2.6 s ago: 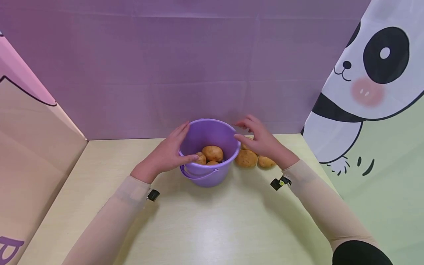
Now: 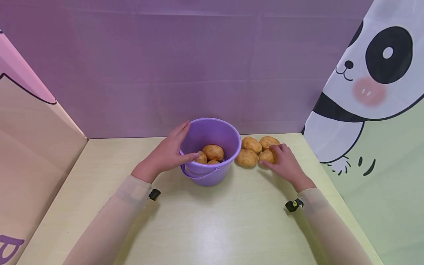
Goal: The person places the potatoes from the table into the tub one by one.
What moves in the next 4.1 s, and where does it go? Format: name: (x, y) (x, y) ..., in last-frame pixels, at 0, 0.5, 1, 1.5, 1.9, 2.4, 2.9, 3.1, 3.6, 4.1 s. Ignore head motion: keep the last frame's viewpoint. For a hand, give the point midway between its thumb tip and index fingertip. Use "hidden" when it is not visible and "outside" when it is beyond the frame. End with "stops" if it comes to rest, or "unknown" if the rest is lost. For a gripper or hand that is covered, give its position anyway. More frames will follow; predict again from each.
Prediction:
round yellow-brown potato: (268, 158) (267, 158) (267, 157) (267, 157) (267, 155) (266, 150) (264, 144) (263, 142) (258, 137) (250, 133)
right hand: (258, 155) (257, 156) (257, 156) (258, 155) (258, 152) (255, 148) (252, 143) (252, 141) (247, 137) (238, 133)

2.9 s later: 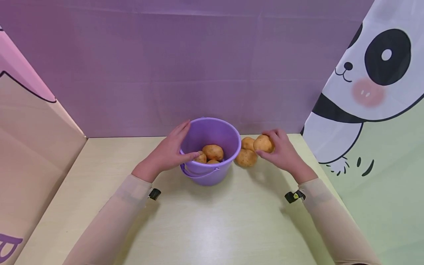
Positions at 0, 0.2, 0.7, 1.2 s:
round yellow-brown potato: (264, 144) (263, 142) (258, 137) (250, 133)
right hand: (252, 143) (252, 141) (247, 137) (238, 133)

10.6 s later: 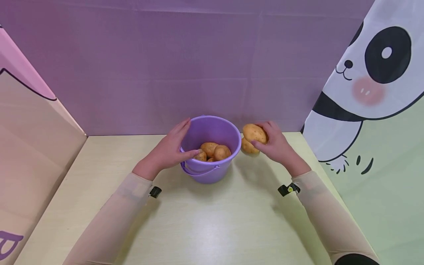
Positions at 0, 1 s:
large oval potato: (254, 134) (246, 127)
right hand: (245, 134) (237, 128)

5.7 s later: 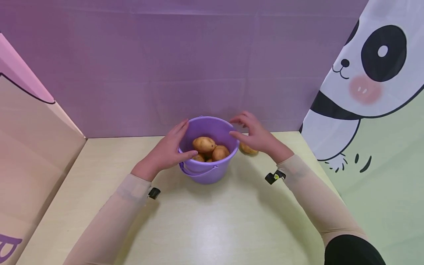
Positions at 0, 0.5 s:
right hand: (224, 129) (238, 130)

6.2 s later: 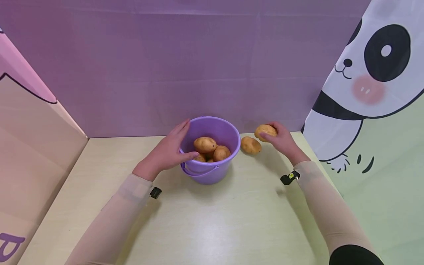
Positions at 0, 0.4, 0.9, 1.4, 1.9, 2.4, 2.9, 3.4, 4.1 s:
oblong speckled potato: (266, 133) (263, 130) (260, 128) (257, 125) (248, 125) (237, 128) (227, 131) (219, 135) (212, 138)
right hand: (255, 130) (252, 128) (249, 125) (246, 123) (237, 124) (225, 127) (216, 131) (207, 134) (201, 137)

